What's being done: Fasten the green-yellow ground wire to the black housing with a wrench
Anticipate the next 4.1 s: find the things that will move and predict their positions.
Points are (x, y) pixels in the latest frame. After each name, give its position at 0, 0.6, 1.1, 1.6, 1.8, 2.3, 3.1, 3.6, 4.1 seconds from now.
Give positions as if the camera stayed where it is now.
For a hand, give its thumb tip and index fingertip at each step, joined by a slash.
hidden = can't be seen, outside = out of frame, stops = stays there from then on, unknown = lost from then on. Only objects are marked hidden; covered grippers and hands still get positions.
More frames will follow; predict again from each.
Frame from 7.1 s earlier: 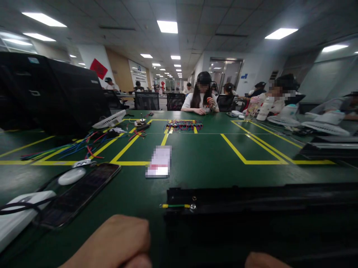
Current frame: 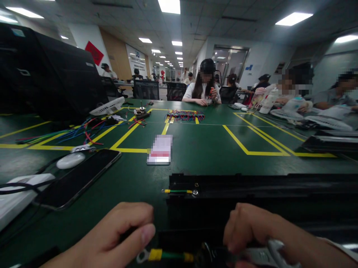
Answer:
silver open-end wrench: (255, 256) (249, 257) (250, 259) (250, 262) (251, 260) (256, 260) (264, 260) hidden hidden
green-yellow ground wire: (179, 192) (179, 192) (190, 191) (188, 192) (188, 191) (189, 191) (188, 192) hidden hidden
right hand: (232, 261)/(234, 257) (206, 264)/(214, 247) (228, 259)/(227, 239) outside outside/(234, 267) outside outside (209, 262)/outside (207, 263)/outside

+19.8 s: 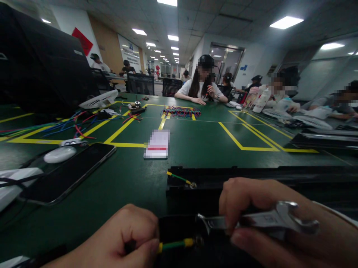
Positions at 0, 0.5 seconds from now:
silver open-end wrench: (257, 220) (242, 248)
right hand: (230, 241)/(231, 239) (203, 249)/(211, 245)

